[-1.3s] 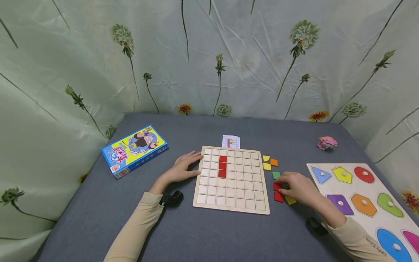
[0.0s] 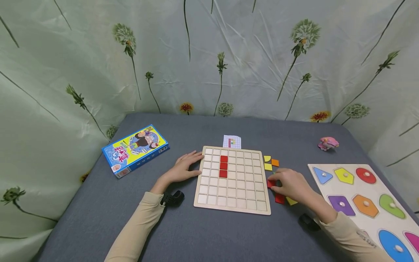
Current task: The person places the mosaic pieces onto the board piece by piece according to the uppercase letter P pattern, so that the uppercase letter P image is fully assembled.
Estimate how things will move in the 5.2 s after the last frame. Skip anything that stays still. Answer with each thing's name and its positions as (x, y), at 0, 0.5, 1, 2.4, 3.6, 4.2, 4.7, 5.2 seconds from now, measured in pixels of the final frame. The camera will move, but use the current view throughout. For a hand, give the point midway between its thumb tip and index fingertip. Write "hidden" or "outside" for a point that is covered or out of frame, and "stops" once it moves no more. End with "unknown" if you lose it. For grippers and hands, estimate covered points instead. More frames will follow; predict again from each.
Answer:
red square tile: (270, 184) (265, 182) (253, 181) (230, 183) (222, 181) stops
right hand: (268, 186) (262, 184) (251, 184) (228, 186) (220, 184) (234, 183) (249, 183) (260, 185)

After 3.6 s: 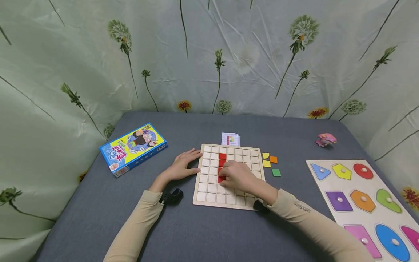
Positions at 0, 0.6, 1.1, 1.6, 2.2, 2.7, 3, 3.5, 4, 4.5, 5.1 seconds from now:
red square tile: (278, 197) (278, 197) (278, 197) (278, 197) (278, 197) (278, 195) (278, 195) (277, 194) (275, 192) (264, 190) (253, 189)
right hand: (219, 182) (233, 181) (247, 180) (259, 183) (269, 188) (275, 192) (276, 196) (275, 197) (273, 193) (263, 192) (251, 192)

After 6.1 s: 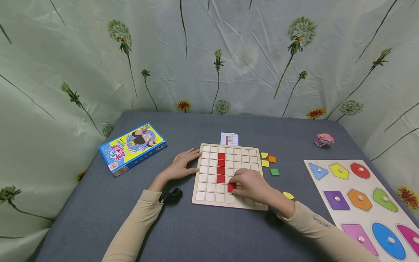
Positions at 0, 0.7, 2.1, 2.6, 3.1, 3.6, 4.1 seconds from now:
red square tile: (232, 187) (224, 188) (220, 188) stops
right hand: (229, 190) (221, 191) (226, 184) (239, 179) (252, 171) (262, 165) (269, 162)

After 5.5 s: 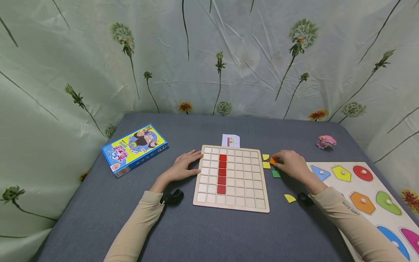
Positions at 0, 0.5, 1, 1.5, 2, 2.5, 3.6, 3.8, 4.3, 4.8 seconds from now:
orange square tile: (273, 162) (267, 160) (258, 159) (249, 158) (243, 158) (237, 157) (231, 158) stops
right hand: (272, 163) (265, 161) (257, 161) (247, 159) (241, 158) (234, 159) (231, 158) (238, 156) (254, 158) (266, 162)

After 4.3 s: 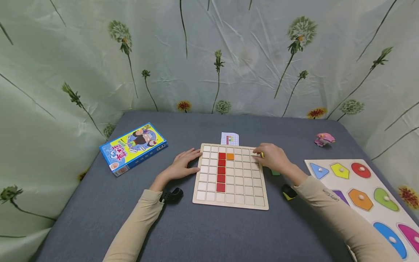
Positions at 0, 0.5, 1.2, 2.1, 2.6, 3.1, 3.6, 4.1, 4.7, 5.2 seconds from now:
green square tile: (275, 172) (275, 172) (275, 171) (274, 171) (271, 168) (264, 167) (257, 167) (248, 167) (239, 170) (234, 171)
right hand: (253, 157) (265, 161) (274, 168) (273, 172) (271, 170) (264, 168) (256, 169) (247, 169) (237, 171) (231, 173)

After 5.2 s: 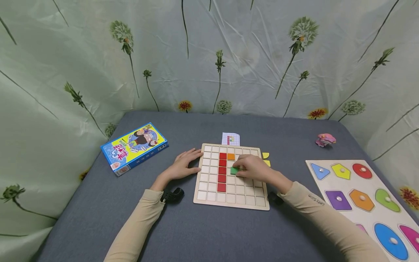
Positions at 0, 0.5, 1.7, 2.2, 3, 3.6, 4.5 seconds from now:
yellow quarter-circle tile: (266, 155) (266, 155) hidden (265, 154) (265, 155) (265, 155) (256, 154)
right hand: (232, 173) (229, 174) (254, 158) (262, 156) (263, 156) (264, 156) (254, 155)

